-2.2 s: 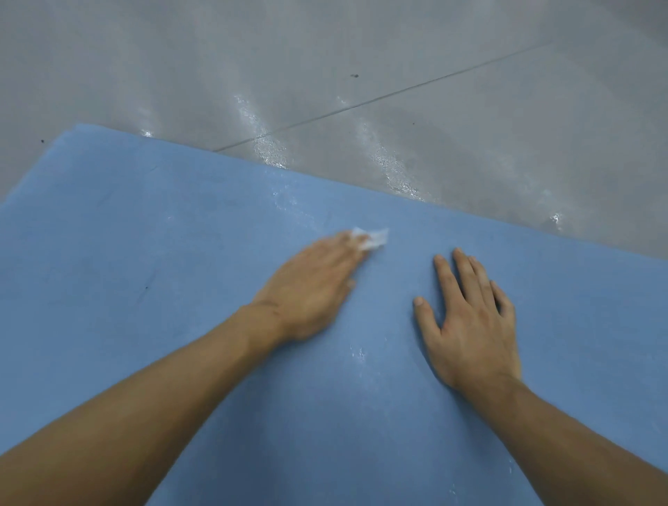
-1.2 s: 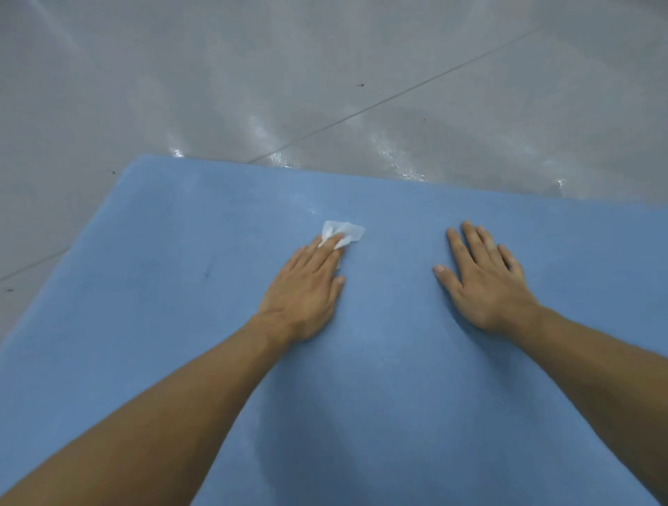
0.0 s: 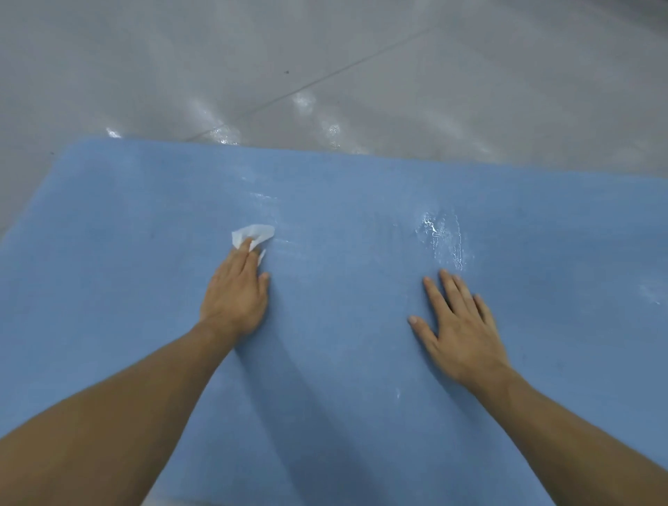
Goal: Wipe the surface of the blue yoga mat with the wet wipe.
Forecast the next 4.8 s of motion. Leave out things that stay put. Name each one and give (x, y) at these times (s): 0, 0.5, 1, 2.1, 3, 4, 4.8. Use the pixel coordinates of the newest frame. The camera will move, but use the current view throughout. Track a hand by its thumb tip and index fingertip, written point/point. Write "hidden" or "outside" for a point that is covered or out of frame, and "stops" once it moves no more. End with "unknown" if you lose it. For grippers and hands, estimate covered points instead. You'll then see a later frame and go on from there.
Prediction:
white wet wipe: (252, 239) (397, 276) (417, 289) (478, 242) (387, 226) (453, 195) (449, 179)
left hand: (265, 272)/(257, 250) (408, 318)/(405, 285) (414, 286)/(422, 277) (337, 258)/(328, 225) stops
right hand: (419, 316)/(430, 277) (422, 331)/(434, 293) (434, 285)/(430, 285) (452, 272)/(478, 247) (366, 251)/(370, 219) (445, 203)/(465, 190) (452, 191)/(460, 175)

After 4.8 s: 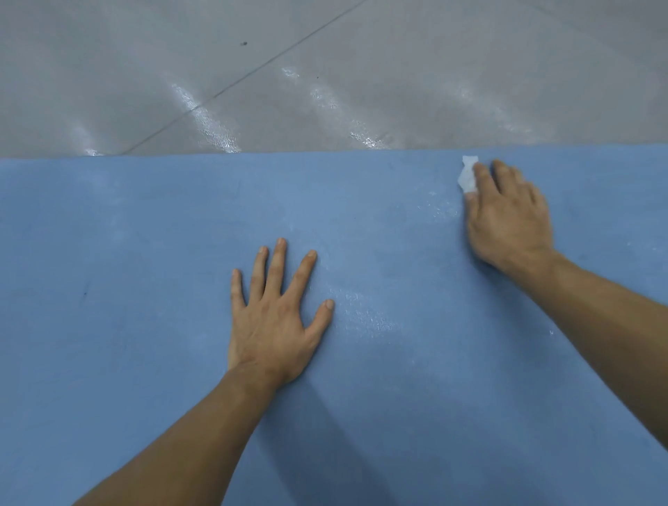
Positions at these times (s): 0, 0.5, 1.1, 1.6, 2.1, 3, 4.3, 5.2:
white wet wipe: (469, 175) (420, 180) (338, 186) (439, 165) (414, 176) (399, 181) (329, 277) (355, 329)
left hand: (325, 300)/(307, 251) (326, 300)/(307, 252) (326, 299)/(308, 250) (326, 298)/(308, 250) (325, 297)/(308, 250) (326, 298)/(308, 250) (303, 324)/(290, 274) (286, 370)/(271, 316)
right hand: (474, 192)/(483, 167) (360, 216)/(368, 183) (322, 223)/(336, 179) (421, 177)/(459, 150) (395, 194)/(426, 158) (408, 200)/(407, 176) (336, 321)/(332, 274) (358, 384)/(356, 328)

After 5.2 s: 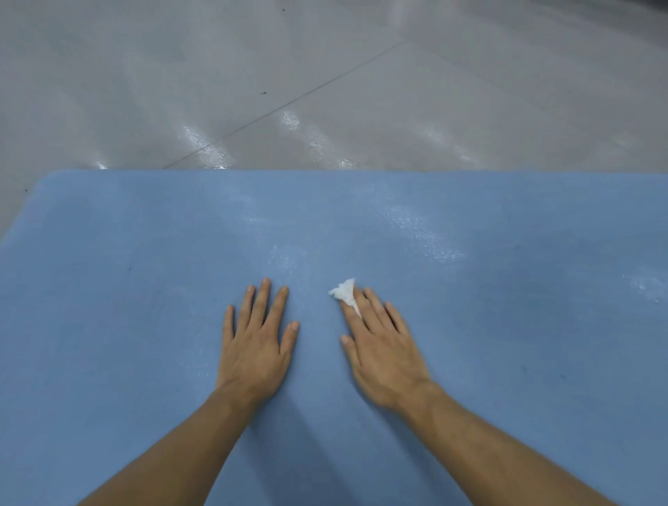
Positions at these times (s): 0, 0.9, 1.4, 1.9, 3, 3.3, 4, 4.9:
white wet wipe: (345, 294) (368, 319) (524, 309) (415, 346) (466, 323) (331, 408) (389, 436) (424, 489)
left hand: (292, 322)/(280, 286) (298, 334)/(289, 296) (303, 337)/(297, 301) (342, 323)/(338, 290) (338, 329)/(332, 292) (338, 328)/(333, 293) (336, 328)/(334, 294) (378, 336)/(378, 300)
right hand: (347, 335)/(347, 295) (366, 364)/(372, 321) (508, 336)/(524, 308) (423, 389)/(429, 349) (451, 356)/(474, 326) (328, 474)/(342, 409) outside/(403, 455) outside/(448, 489)

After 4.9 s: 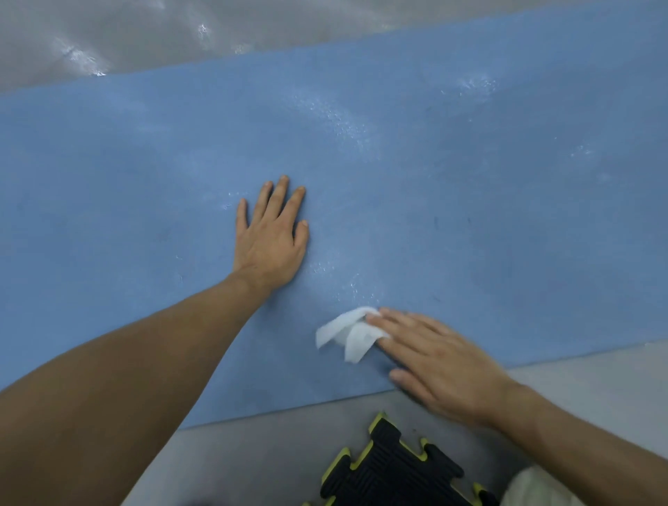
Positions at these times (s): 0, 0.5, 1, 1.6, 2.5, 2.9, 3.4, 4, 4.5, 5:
white wet wipe: (353, 333) (422, 208) (419, 181) (289, 256) (274, 285) (421, 175) (284, 282) (308, 239) (408, 192) (293, 288)
left hand: (297, 218)/(294, 186) (297, 217)/(294, 184) (250, 229)/(234, 196) (220, 244)/(200, 212) stops
right hand: (391, 368)/(373, 328) (409, 254)/(425, 219) (415, 228)/(433, 200) (310, 310)/(311, 264) (281, 330)/(276, 291) (406, 201)/(427, 176) (291, 325)/(284, 277) (301, 289)/(305, 232) (408, 215)/(422, 185) (304, 349)/(299, 304)

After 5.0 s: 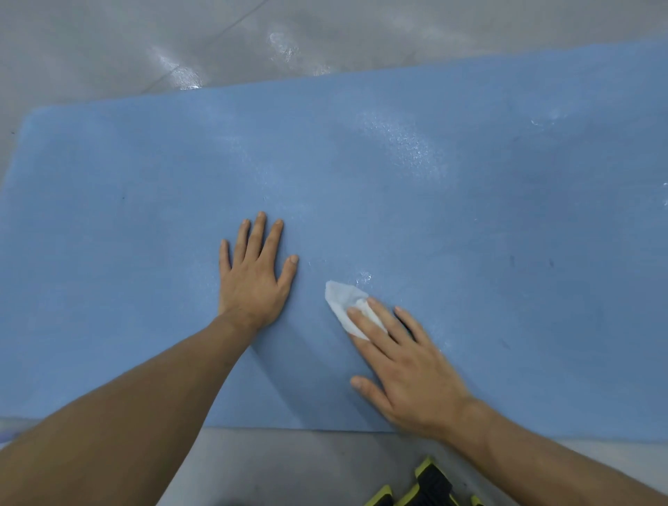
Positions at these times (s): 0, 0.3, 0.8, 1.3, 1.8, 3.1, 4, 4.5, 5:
white wet wipe: (352, 308) (434, 234) (328, 278) (485, 183) (374, 234) (380, 249) (349, 310) (500, 214) (354, 318)
right hand: (356, 372)/(355, 324) (436, 263)/(449, 237) (344, 341)/(337, 289) (474, 212)/(499, 192) (378, 286)/(377, 244) (378, 314)/(375, 261) (363, 376)/(349, 323) (473, 265)/(482, 232) (380, 374)/(369, 328)

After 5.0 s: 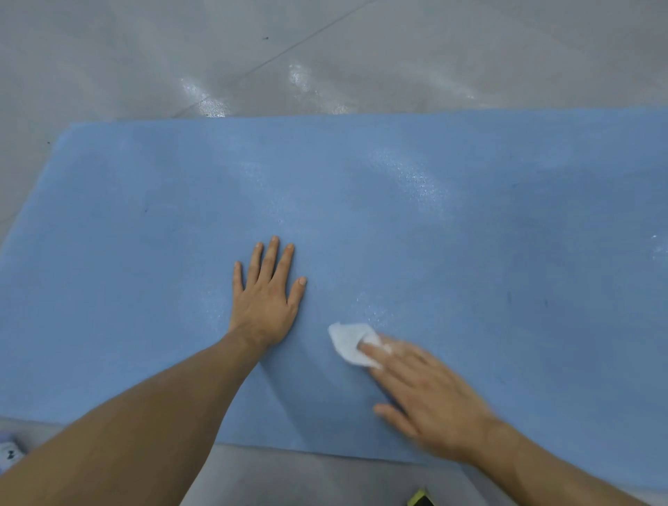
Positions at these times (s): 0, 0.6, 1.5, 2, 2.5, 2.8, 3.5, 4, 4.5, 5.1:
white wet wipe: (356, 343) (384, 326) (372, 330) (519, 253) (352, 338) (528, 238) (454, 250) (337, 346) (515, 231) (403, 258)
right hand: (377, 400)/(369, 354) (384, 394)/(376, 338) (374, 394)/(370, 341) (492, 295)/(503, 269) (371, 395)/(360, 347) (501, 278)/(517, 254) (447, 302)/(452, 266) (354, 411)/(340, 355) (489, 274)/(505, 251) (407, 308)/(407, 270)

